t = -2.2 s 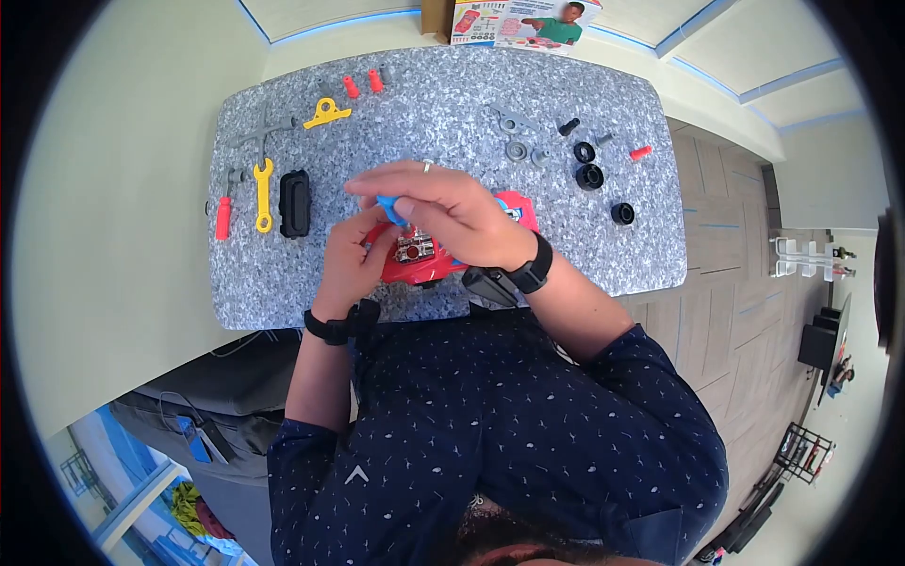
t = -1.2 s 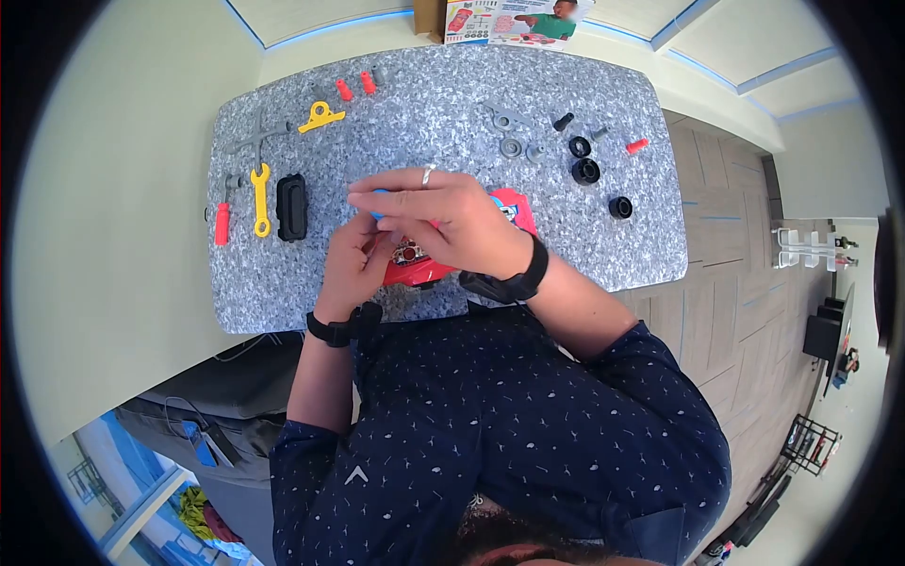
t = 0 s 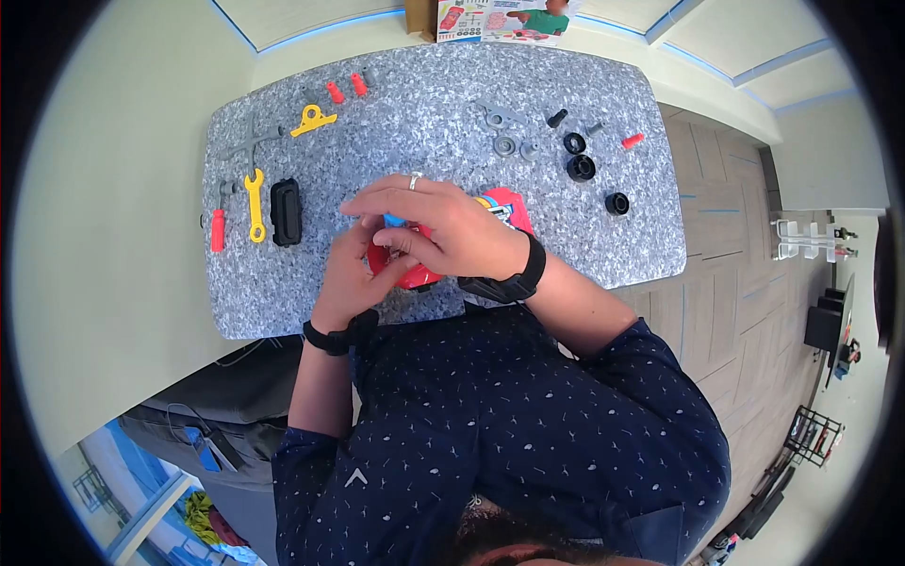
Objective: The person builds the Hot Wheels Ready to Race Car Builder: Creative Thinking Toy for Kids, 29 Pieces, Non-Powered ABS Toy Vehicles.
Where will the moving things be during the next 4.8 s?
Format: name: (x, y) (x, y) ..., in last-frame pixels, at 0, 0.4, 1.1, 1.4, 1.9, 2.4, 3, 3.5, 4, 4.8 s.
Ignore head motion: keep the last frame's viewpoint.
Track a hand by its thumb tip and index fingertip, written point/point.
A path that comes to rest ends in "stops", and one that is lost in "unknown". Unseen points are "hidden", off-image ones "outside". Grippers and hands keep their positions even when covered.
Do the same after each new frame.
red toy race car: (431, 262) (436, 258) (459, 233) (450, 238) (450, 238) (444, 246) (444, 242) (438, 243) (447, 243) (448, 244)
blue toy screwdriver: (393, 221) (386, 210) (648, 135) (625, 145) (493, 189) (446, 209) (389, 237) stops
red plastic screw: (632, 140) (632, 140) (630, 142) (552, 125) (384, 245) (405, 252) hidden hidden hidden hidden
left hand: (411, 258)/(399, 219) (419, 271)/(403, 228) (423, 266)/(411, 202) (398, 254)/(379, 201) (392, 252)/(386, 229) (422, 263)/(411, 228) (404, 258)/(402, 239) (405, 261)/(400, 235) (401, 261)/(386, 210) (403, 261)/(403, 240)
right hand: (383, 240)/(347, 208) (381, 221)/(348, 188) (632, 135)/(642, 130) (574, 139)/(576, 126) (504, 176)/(467, 150) (456, 214)/(433, 179) (404, 247)/(365, 224) (395, 255)/(370, 234) stops

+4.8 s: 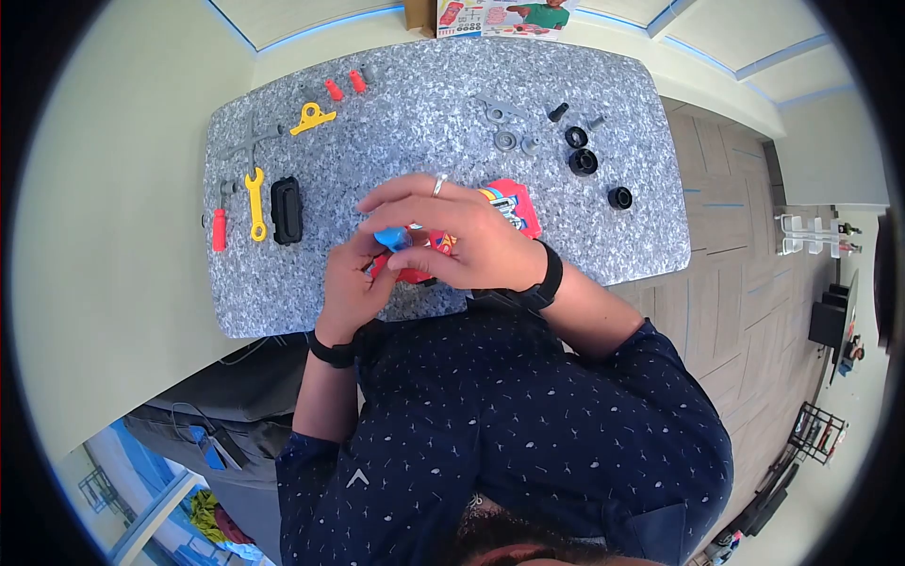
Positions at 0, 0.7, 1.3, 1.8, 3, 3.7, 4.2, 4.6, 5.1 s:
red toy race car: (447, 241) (448, 245) (450, 235) (466, 229) (428, 216) (402, 211) (425, 231) (431, 222) (451, 214)
blue toy screwdriver: (392, 239) (393, 246) (411, 233) (645, 177) (607, 179) (601, 188) (519, 224) (625, 196) (596, 209)
large black wheel: (583, 161) (583, 161) (583, 161) (583, 161) (586, 164) (572, 173) (481, 214) (483, 207) (505, 195)
small black wheel: (619, 197) (619, 197) (619, 197) (619, 197) (619, 197) (619, 197) (619, 197) (619, 197) (566, 192)
left hand: (403, 258)/(403, 236) (412, 265)/(406, 229) (420, 265)/(408, 218) (460, 277)/(461, 193) (413, 250)/(441, 227) (390, 279)/(365, 203) (374, 274)/(391, 218) (399, 298)/(393, 214) (435, 274)/(417, 205)
right hand: (395, 253)/(371, 229) (400, 258)/(370, 240) (412, 236)/(393, 207) (618, 167)/(633, 155) (584, 180)/(601, 156) (569, 202)/(580, 148) (488, 241)/(476, 196) (599, 199)/(623, 162) (551, 221)/(560, 180)

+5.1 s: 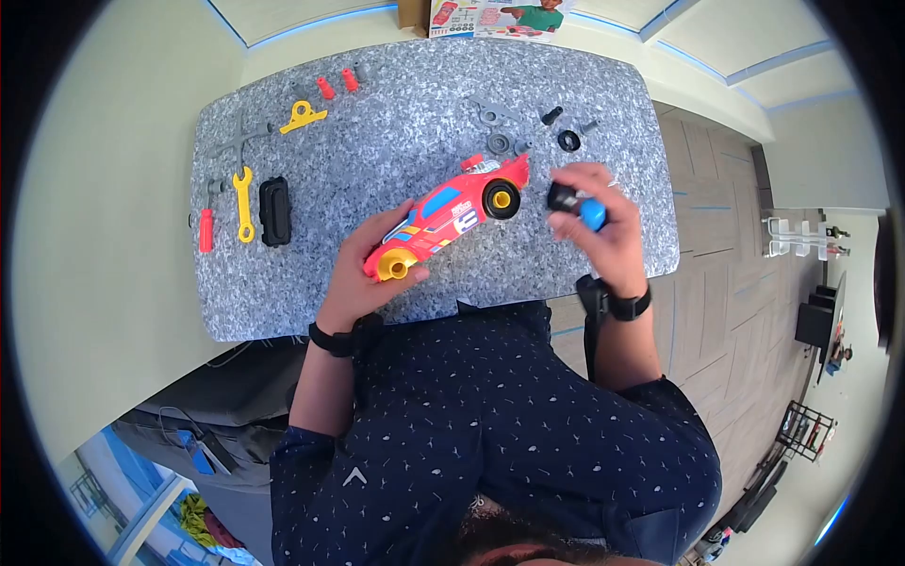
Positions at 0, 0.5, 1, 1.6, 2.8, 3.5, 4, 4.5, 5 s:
red toy race car: (447, 218) (452, 213) (443, 219) (421, 217) (416, 221) stops
blue toy screwdriver: (591, 215) (455, 282) (588, 159) (589, 155) (486, 211) (572, 158) (577, 137) (503, 215) (483, 227)
large black wheel: (501, 200) (505, 196) (496, 200) (473, 202) (448, 214) (449, 220) (449, 223) (449, 220) (444, 229)
small black wheel: (563, 198) (405, 270) (393, 269) (361, 261) (330, 242) (331, 249) stops
black ring hubcap: (568, 140) (568, 140) (568, 142) (570, 153) (449, 213) (452, 223) (452, 225) (452, 222) hidden
black plastic screw: (552, 116) (552, 116) (552, 116) (552, 116) (552, 116) (552, 116) (557, 120) (454, 222) hidden
left hand: (428, 278)/(410, 207) (431, 277)/(413, 205) (424, 295)/(408, 211) (390, 265)/(378, 218) (461, 232)/(442, 184) (465, 245)/(444, 194) (472, 250)/(446, 195) (472, 244)/(447, 191) (477, 243)/(446, 197)
right hand: (546, 226)/(556, 185) (416, 302)/(412, 258) (569, 159)/(578, 134) (572, 153)/(574, 139) (454, 232)/(449, 199) (541, 150)/(549, 121) (542, 132)/(551, 104) (466, 212)/(452, 196) (513, 226)/(453, 226)

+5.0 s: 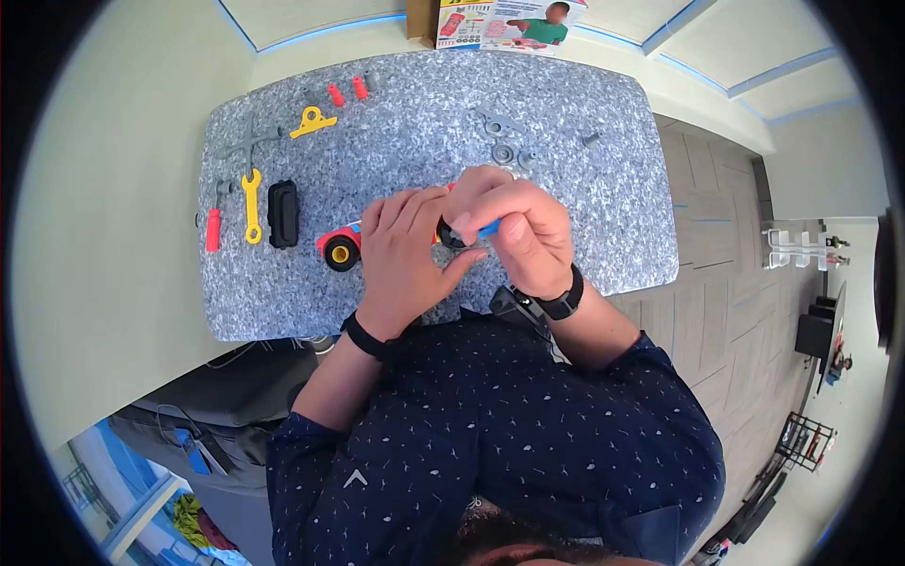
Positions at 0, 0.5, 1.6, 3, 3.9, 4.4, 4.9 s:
red toy race car: (421, 228) (417, 228) (417, 223) (417, 224) (412, 225) (403, 217) (421, 216)
blue toy screwdriver: (489, 229) (468, 221) (470, 192) (468, 194) (462, 185) (468, 183) (618, 134)
large black wheel: (451, 233) (451, 228) (461, 224) hidden (455, 221) (454, 219) (465, 215)
left hand: (482, 249)/(452, 203) (474, 238)/(450, 200) (464, 222)/(458, 202) (459, 223)/(460, 211) (470, 245)/(462, 206) (382, 252)/(369, 199) (382, 250)/(371, 209)
right hand: (518, 228)/(461, 228) (484, 223)/(435, 201) (453, 215)/(440, 173) (451, 213)/(462, 193) (450, 206)/(451, 190) (454, 206)/(457, 189) (590, 125)/(592, 112)

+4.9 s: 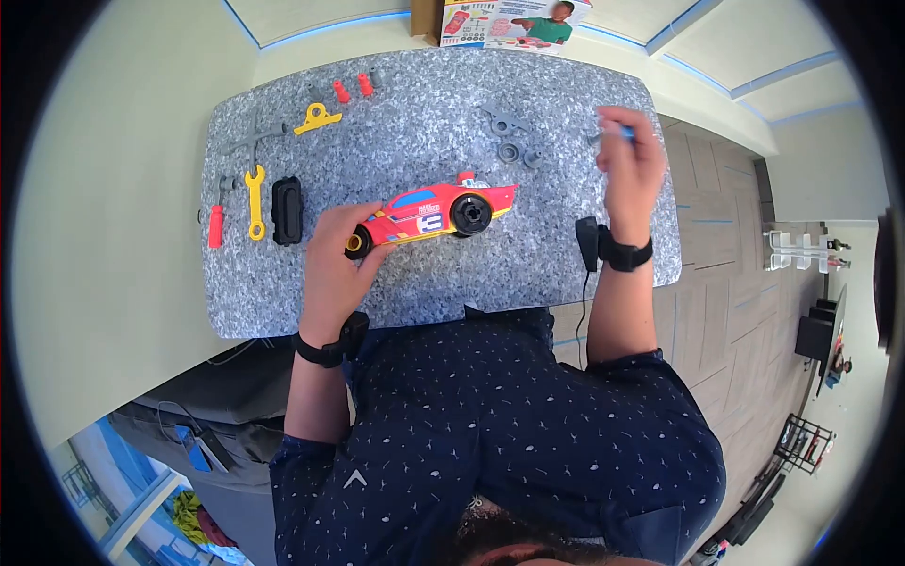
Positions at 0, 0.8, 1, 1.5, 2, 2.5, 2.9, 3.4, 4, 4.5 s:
red toy race car: (427, 214) (450, 223) (450, 227) (449, 227) (450, 228) (459, 217) (456, 217) (455, 221) stops
blue toy screwdriver: (625, 134) (512, 154) (512, 151) (488, 138) (496, 126) (405, 256) (417, 266) (416, 276) (599, 177) (601, 159)
large black wheel: (471, 214) (502, 218) (503, 220) (502, 219) stops
small black wheel: (356, 242) (387, 252) (390, 258) (392, 262) stops
black ring hubcap: (472, 214) (504, 219) (505, 222) (504, 220) stops
black plastic screw: (475, 214) (507, 218) (508, 221) (507, 220) stops
gray ring hubcap: (508, 151) (508, 151) (508, 151) (484, 142) (460, 133) (385, 268) (388, 272) (389, 270) (397, 268) (397, 267)
left hand: (388, 248)/(377, 207) (420, 266)/(399, 223) (417, 273)/(398, 226) (417, 279)/(400, 228) (419, 286)/(397, 231) (416, 285)/(394, 237) (417, 288)/(395, 236) (410, 281)/(397, 235) (413, 288)/(398, 235) (402, 277)/(398, 233)
right hand: (597, 125)/(599, 113) (515, 167)/(513, 149) (511, 159)/(511, 147) (491, 157)/(483, 132) (475, 138)/(462, 124) (387, 267)/(379, 250) (392, 273)/(392, 257) (395, 286)/(390, 261) (566, 169)/(569, 150) (581, 159)/(589, 131)

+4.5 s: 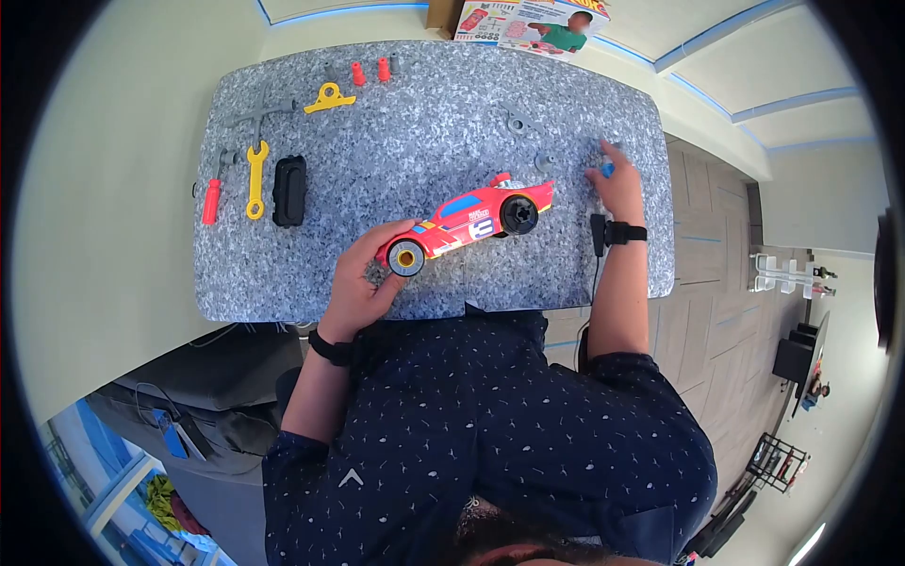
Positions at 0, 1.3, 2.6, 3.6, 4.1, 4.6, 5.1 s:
red toy race car: (465, 222) (478, 212) (491, 215) (492, 211) (485, 213) (482, 213) (478, 218)
blue toy screwdriver: (608, 170) (406, 283) (409, 248) (395, 275) (388, 277) (381, 260) (384, 279)
left hand: (409, 270)/(410, 224) (403, 277)/(404, 235) (408, 272)/(413, 247) (412, 281)/(414, 251) (419, 280)/(415, 247) (405, 276)/(411, 259) (404, 276)/(411, 259)
right hand: (589, 168)/(599, 141) (418, 283)/(375, 283) (406, 289)/(392, 269) (394, 303)/(387, 264) (383, 303)/(403, 277) (390, 283)/(368, 229) (396, 287)/(365, 262)

